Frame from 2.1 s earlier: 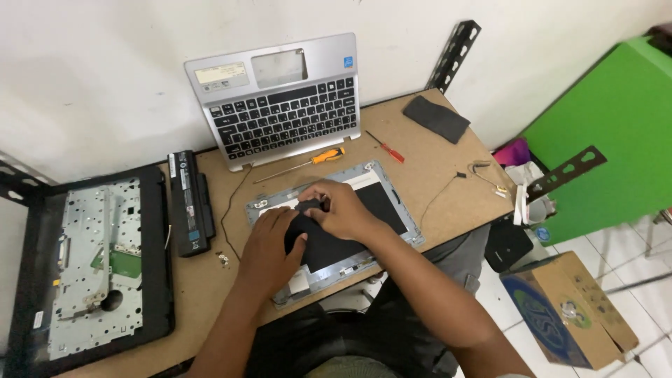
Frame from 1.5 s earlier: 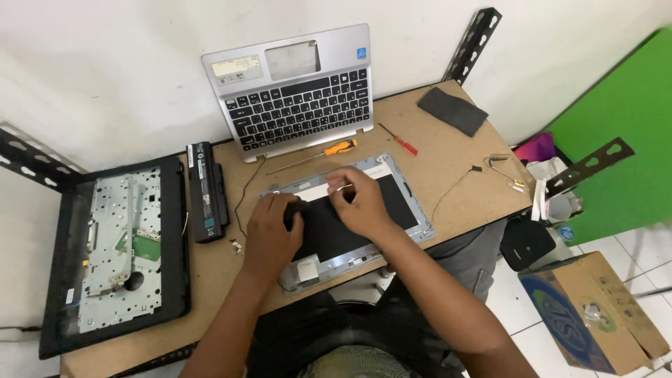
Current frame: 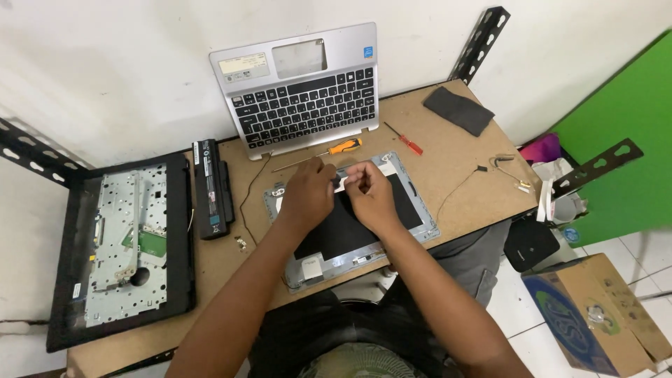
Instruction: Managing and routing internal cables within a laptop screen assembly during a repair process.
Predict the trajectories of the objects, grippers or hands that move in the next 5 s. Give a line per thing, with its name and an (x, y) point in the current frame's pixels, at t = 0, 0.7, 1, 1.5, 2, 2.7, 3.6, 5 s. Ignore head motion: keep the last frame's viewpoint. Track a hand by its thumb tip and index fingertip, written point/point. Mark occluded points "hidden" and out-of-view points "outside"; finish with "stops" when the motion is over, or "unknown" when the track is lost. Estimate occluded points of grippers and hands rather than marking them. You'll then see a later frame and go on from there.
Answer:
small folded dark cloth: (337, 178) (333, 185) (332, 181) (331, 184) (335, 177) (364, 180) (367, 177) (355, 244)
left hand: (330, 185)/(332, 180) (328, 186)/(335, 179) (324, 183)/(329, 181) (332, 184)/(334, 178) (333, 180)/(337, 166) (318, 184)/(322, 178) stops
right hand: (349, 183)/(348, 175) (349, 182)/(345, 179) (349, 183)/(344, 180) (344, 186)/(342, 175) (344, 185)/(337, 167) (359, 183)/(357, 174) (364, 179)/(362, 171) (350, 249)/(338, 249)

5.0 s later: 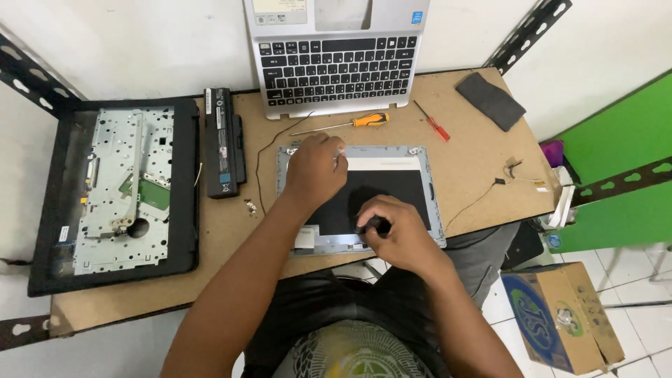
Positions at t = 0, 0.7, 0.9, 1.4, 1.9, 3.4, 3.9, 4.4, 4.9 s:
small folded dark cloth: (376, 225) (398, 194) (403, 208) (366, 227) (348, 233) (368, 234) (366, 248) (393, 220) (426, 136)
left hand: (339, 157)/(340, 152) (341, 157)/(341, 150) (342, 158)/(341, 151) (355, 174)/(343, 154) (357, 175)/(344, 152) (357, 175)/(344, 156) (356, 179)/(343, 161) (356, 172)/(345, 155) (357, 171)/(346, 155)
right hand: (370, 229)/(358, 227) (401, 202)/(394, 189) (407, 217)/(393, 203) (358, 234)/(348, 226) (341, 237)/(332, 229) (372, 229)/(359, 228) (371, 238)/(357, 239) (396, 215)/(383, 212) (428, 137)/(424, 127)

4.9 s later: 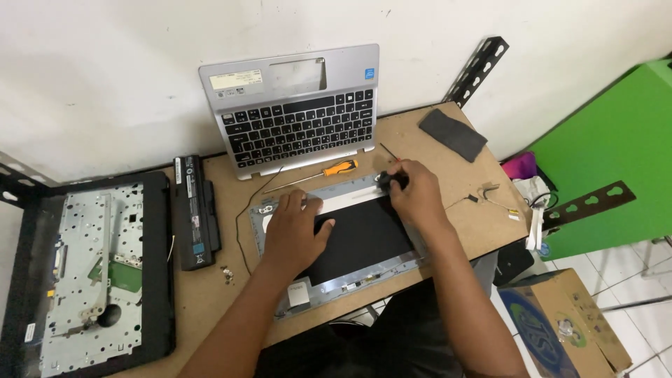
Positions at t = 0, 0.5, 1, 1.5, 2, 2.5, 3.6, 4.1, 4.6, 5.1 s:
small folded dark cloth: (393, 181) (392, 179) (388, 183) (375, 170) (380, 168) (372, 182) (400, 178) (403, 177) (409, 196) (399, 193)
right hand: (395, 182)/(390, 172) (386, 181)/(386, 172) (378, 187)/(379, 177) (368, 175)/(365, 167) (372, 172)/(370, 163) (367, 179)/(365, 172) (389, 180)/(388, 169) (393, 178)/(396, 167) (402, 197)/(397, 185) (393, 196)/(392, 185)

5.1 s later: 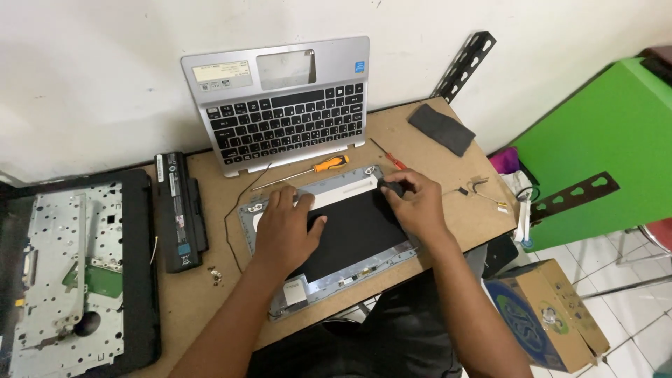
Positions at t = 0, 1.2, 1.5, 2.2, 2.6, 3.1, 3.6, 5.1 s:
small folded dark cloth: (392, 188) (374, 240) (358, 246) (338, 220) (359, 219) (365, 195) (320, 190) (351, 202)
left hand: (321, 220)/(309, 200) (339, 221)/(331, 205) (368, 255)/(361, 237) (336, 225)/(330, 223) (354, 225)/(352, 224) (356, 201)/(353, 204) (313, 202)/(316, 201) (344, 205)/(354, 197)
right hand: (385, 192)/(384, 181) (372, 244)/(370, 229) (365, 250)/(361, 228) (357, 249)/(358, 230) (376, 234)/(375, 222) (380, 233)/(382, 214) (378, 233)/(376, 224) (376, 236)/(372, 231)

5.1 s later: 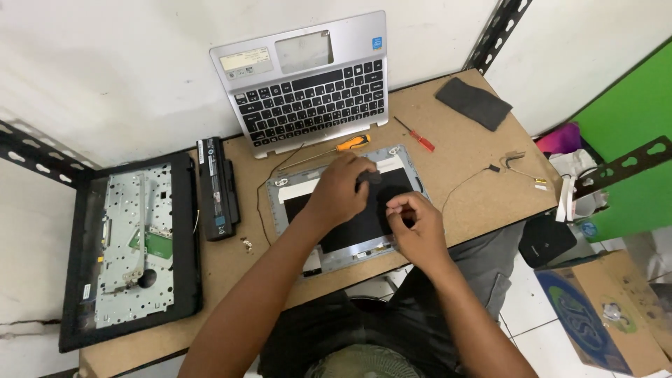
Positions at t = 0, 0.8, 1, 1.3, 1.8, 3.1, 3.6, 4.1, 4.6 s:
small folded dark cloth: (369, 180) (348, 182) (342, 171) (351, 178) (386, 170) (330, 174) (329, 175) (315, 179) (300, 169)
left hand: (362, 182)/(371, 175) (347, 184)/(352, 177) (343, 176)/(346, 170) (347, 180)/(352, 172) (378, 175)/(384, 167) (327, 178)/(334, 163) (326, 180)/(329, 166) (312, 185)/(318, 171) (297, 179)/(301, 165)

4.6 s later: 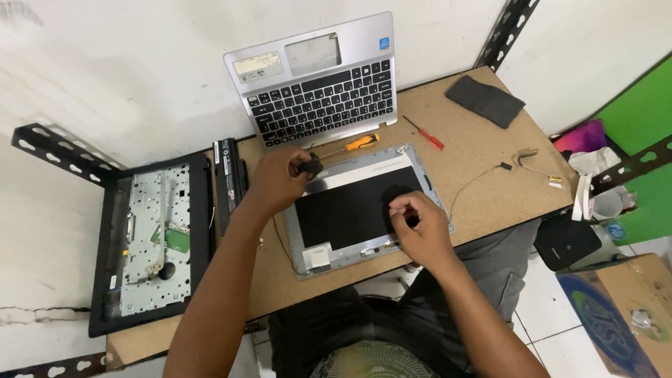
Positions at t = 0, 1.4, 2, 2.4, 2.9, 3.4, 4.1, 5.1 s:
small folded dark cloth: (310, 166) (301, 162) (306, 171) (340, 165) (360, 157) (377, 166) (361, 158) (390, 165)
left hand: (307, 176)/(311, 162) (297, 170)/(302, 163) (297, 178)/(304, 170) (332, 175)/(337, 164) (354, 166)/(359, 156) (371, 174)/(376, 164) (360, 164)/(361, 155) (392, 173)/(383, 171)

